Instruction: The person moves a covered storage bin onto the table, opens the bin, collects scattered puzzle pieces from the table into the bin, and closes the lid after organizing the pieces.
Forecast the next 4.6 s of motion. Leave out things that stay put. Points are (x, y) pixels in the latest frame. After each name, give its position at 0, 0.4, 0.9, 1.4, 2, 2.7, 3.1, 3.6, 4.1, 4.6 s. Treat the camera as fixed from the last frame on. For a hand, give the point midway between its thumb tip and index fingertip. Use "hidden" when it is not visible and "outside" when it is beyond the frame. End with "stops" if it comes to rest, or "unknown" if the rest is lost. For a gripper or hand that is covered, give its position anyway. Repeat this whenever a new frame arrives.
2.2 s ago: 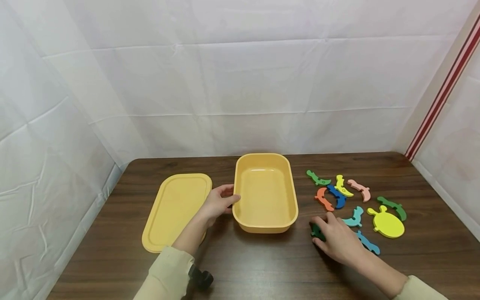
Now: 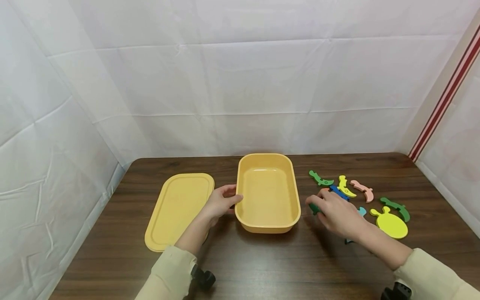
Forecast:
dark green puzzle piece: (316, 209) (315, 202) (311, 193) (304, 190) (293, 186) (279, 186) (272, 190) (265, 196) (262, 199) (262, 213)
right hand: (304, 205) (304, 197) (301, 192) (294, 188) (284, 184) (270, 185) (264, 189) (257, 193) (255, 198) unknown

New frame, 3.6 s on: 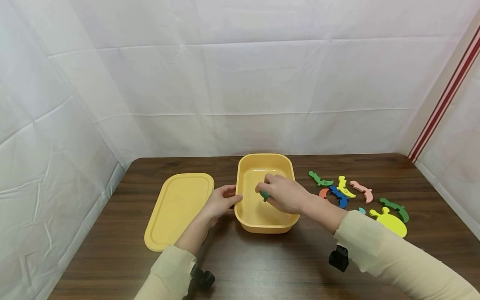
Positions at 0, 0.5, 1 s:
dark green puzzle piece: (265, 196) (262, 199) (262, 213)

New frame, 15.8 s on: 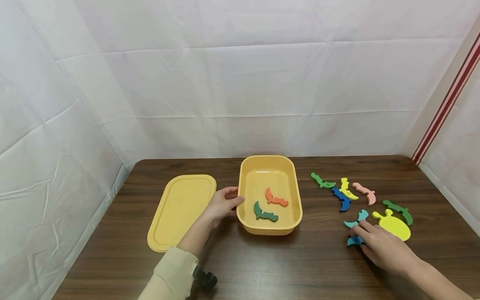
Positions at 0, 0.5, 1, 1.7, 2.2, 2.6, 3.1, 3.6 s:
sky blue puzzle piece: (357, 241) (355, 239) (353, 232) (347, 220) (338, 208) (329, 199) (322, 190) hidden
right hand: (344, 238) (343, 235) (343, 230) (337, 216) (328, 205) (321, 196) (313, 189) unknown

